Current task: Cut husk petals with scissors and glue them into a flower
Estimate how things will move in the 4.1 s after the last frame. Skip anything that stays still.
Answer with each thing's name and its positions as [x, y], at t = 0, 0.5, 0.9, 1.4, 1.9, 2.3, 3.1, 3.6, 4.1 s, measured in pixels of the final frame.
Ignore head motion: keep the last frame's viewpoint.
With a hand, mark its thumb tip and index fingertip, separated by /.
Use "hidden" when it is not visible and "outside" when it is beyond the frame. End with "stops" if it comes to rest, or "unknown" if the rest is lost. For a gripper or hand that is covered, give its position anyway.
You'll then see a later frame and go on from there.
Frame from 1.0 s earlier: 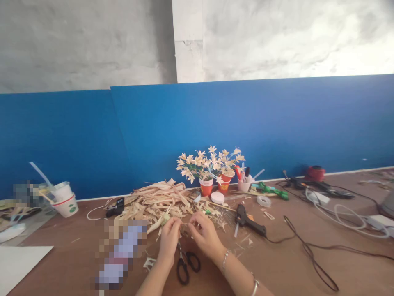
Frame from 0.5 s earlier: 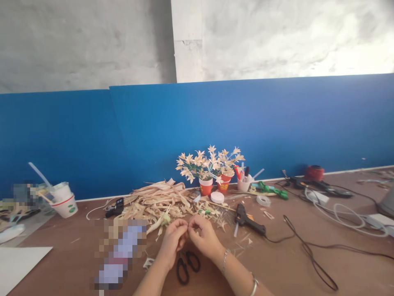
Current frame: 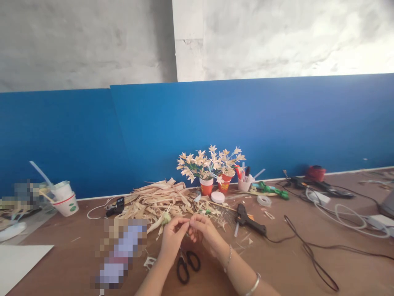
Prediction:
left hand: [188, 223]/[190, 223] [190, 222]/[190, 226] [187, 223]/[188, 225] [187, 222]/[189, 225] [186, 225]/[187, 228] [187, 222]/[187, 230] [184, 220]/[184, 225] [184, 221]/[185, 226] [185, 220]/[185, 214]

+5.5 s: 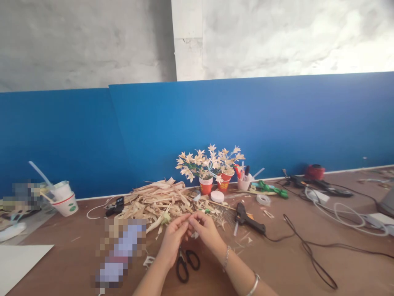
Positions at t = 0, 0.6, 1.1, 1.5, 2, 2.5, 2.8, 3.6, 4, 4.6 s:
black hot glue gun: [246, 219] [246, 219] [246, 219] [246, 219] [246, 219] [246, 219] [246, 219] [245, 217] [245, 208] [206, 235]
left hand: [190, 223]/[191, 214] [192, 222]/[193, 228] [190, 223]/[187, 211] [193, 225]/[193, 223] [195, 225]/[194, 228] [195, 224]/[194, 231] [196, 224]/[195, 231] [194, 224]/[193, 228] [192, 222]/[192, 227] [189, 221]/[189, 226]
right hand: [190, 218]/[190, 226] [190, 217]/[189, 220] [192, 216]/[194, 222] [190, 220]/[192, 226] [191, 218]/[195, 224] [191, 218]/[195, 224] [192, 217]/[198, 224] [253, 223]/[251, 216] [241, 211]/[242, 210] [208, 238]/[209, 237]

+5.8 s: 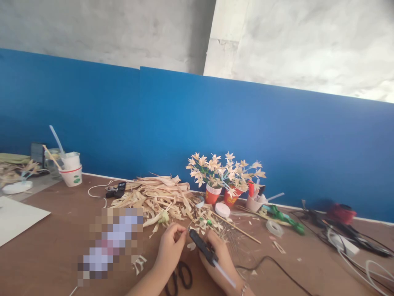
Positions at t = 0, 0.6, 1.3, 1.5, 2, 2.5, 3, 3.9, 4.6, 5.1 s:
black hot glue gun: [203, 246] [203, 246] [203, 246] [203, 246] [206, 243] [245, 227] [249, 237] [254, 243] stops
pale husk petal: [192, 246] [192, 246] [192, 246] [192, 246] [192, 246] [192, 246] [192, 246] [191, 245] [195, 233] [193, 232]
right hand: [206, 252]/[207, 251] [206, 252]/[207, 250] [205, 252]/[207, 250] [204, 250]/[206, 250] [206, 249]/[206, 247] [249, 239]/[250, 229] [256, 243]/[254, 237] [194, 245]/[193, 238] [199, 236]/[195, 234] [198, 236]/[196, 234]

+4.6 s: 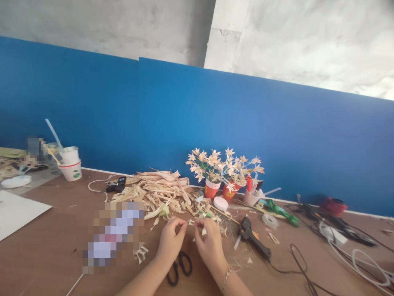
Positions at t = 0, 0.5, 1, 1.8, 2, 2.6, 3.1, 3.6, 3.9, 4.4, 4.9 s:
left hand: [185, 223]/[187, 229] [187, 228]/[189, 233] [187, 229]/[190, 234] [187, 229]/[191, 232] [186, 226]/[189, 230] [187, 226]/[190, 231] [189, 228]/[192, 224] [190, 227]/[194, 229] [191, 228]/[195, 230] [189, 226]/[193, 229] [186, 222]/[189, 226]
right hand: [199, 228]/[195, 226] [197, 228]/[196, 226] [198, 228]/[195, 225] [197, 227]/[196, 224] [202, 225]/[198, 218] [198, 226]/[195, 222] [199, 225]/[197, 228] [199, 224]/[197, 228] [199, 224]/[199, 229] [201, 223]/[199, 229] [200, 242]/[194, 240]

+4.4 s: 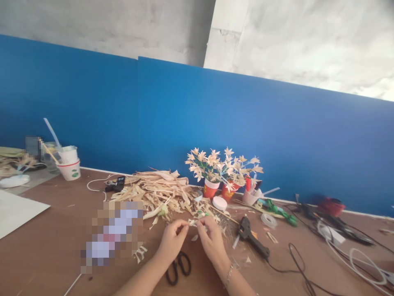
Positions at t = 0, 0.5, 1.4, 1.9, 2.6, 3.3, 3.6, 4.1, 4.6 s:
pale husk petal: hidden hidden [201, 229] [201, 229] [200, 227] [199, 226] [196, 222] [192, 223] [192, 225]
right hand: [200, 222]/[198, 229] [199, 242]/[193, 239] [210, 229]/[202, 227] [206, 227]/[202, 227] [205, 228]/[199, 225] [203, 228]/[194, 221] [202, 228]/[193, 223] [196, 224]/[194, 225] [193, 224]/[194, 228]

